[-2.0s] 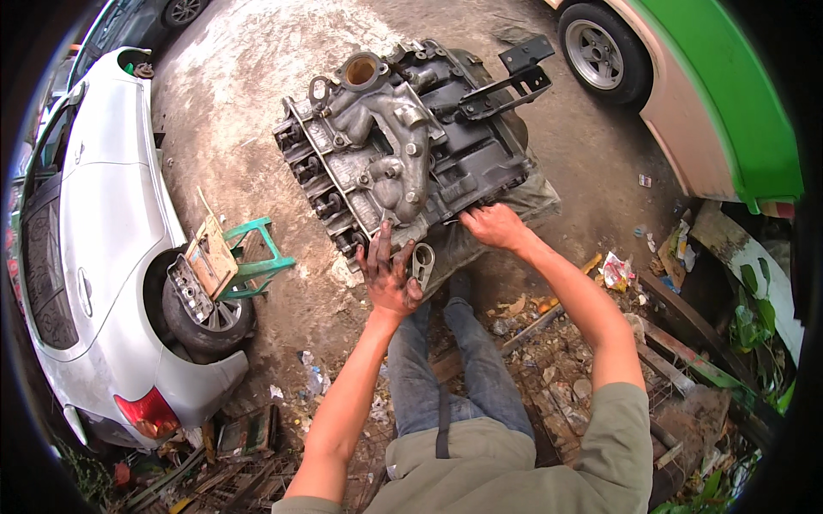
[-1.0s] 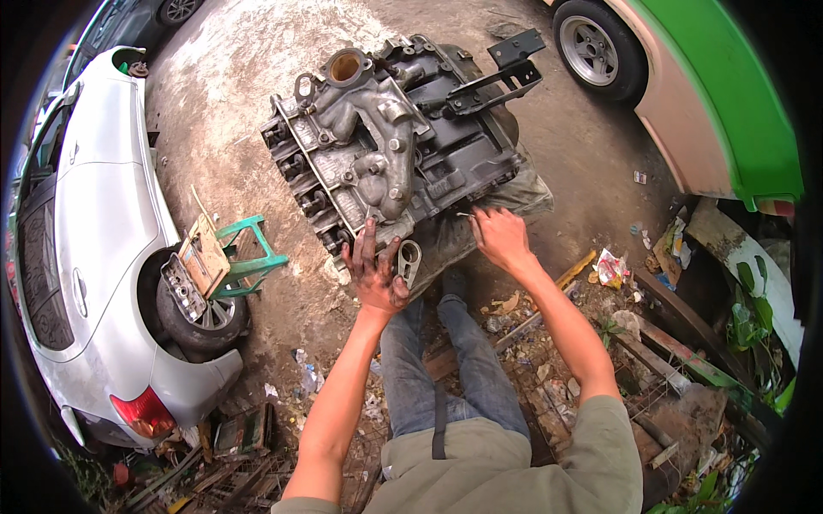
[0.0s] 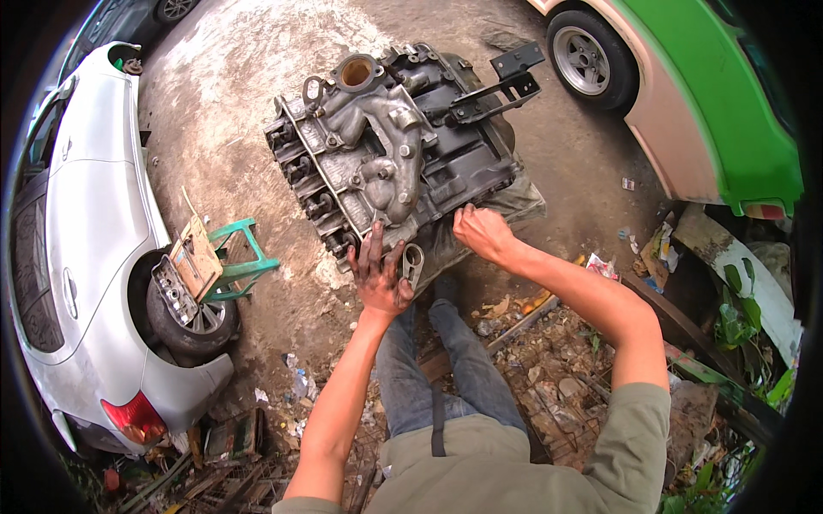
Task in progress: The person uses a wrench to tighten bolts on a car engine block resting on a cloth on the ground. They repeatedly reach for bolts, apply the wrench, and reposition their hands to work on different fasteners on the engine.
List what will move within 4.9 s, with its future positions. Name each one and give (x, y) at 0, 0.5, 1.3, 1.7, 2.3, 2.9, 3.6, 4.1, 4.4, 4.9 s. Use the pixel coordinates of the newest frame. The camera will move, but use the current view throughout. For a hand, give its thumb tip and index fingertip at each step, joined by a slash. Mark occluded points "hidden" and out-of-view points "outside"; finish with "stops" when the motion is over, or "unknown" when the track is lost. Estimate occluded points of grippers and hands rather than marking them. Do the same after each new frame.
small metal wrench: (463, 218) (462, 216) (468, 231) (446, 224) (434, 234) (489, 215) hidden hidden hidden (440, 230)
right hand: (466, 224)/(471, 216) (471, 220)/(480, 216) (467, 235)/(464, 241) (445, 230)/(435, 236) (436, 226)/(425, 236) (487, 202)/(479, 206) (434, 227)/(429, 227) (431, 226)/(428, 227) (434, 225)/(427, 230) (427, 244)/(424, 247)

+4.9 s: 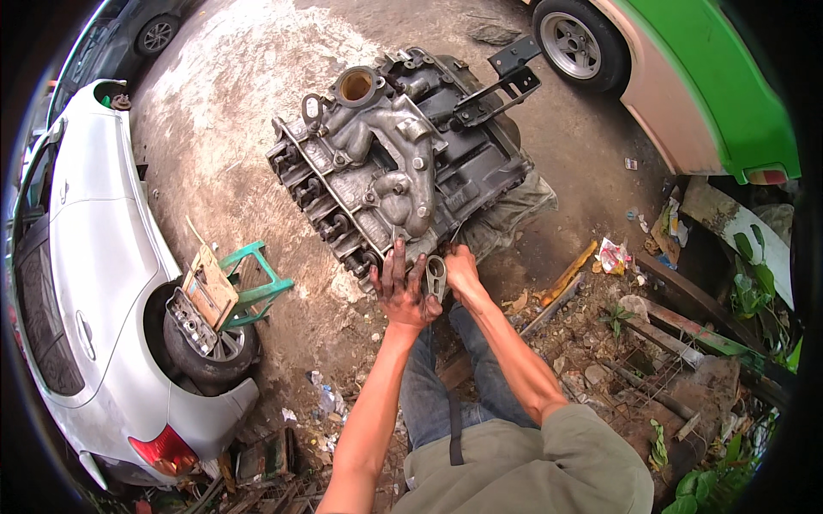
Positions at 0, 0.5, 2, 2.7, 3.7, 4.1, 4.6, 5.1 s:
right hand: (444, 251)/(440, 254) (441, 245)/(443, 240) (455, 222)/(442, 237) (458, 231)/(443, 240) (440, 237)/(436, 238) (438, 249)/(422, 252) stops

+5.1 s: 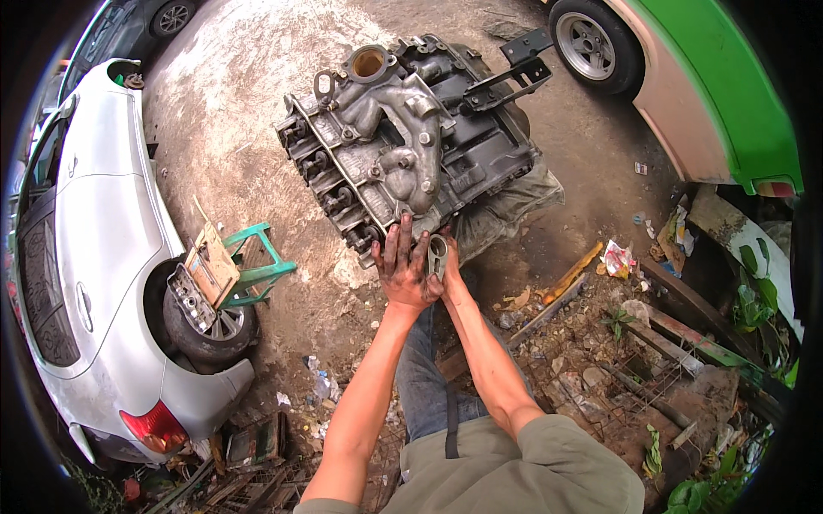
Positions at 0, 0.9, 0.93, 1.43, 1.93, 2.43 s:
right hand: (437, 230)/(421, 234) (456, 234)/(455, 226) (459, 233)/(458, 224) (459, 226)/(460, 215) (460, 227)/(460, 217) (468, 228)/(467, 222)

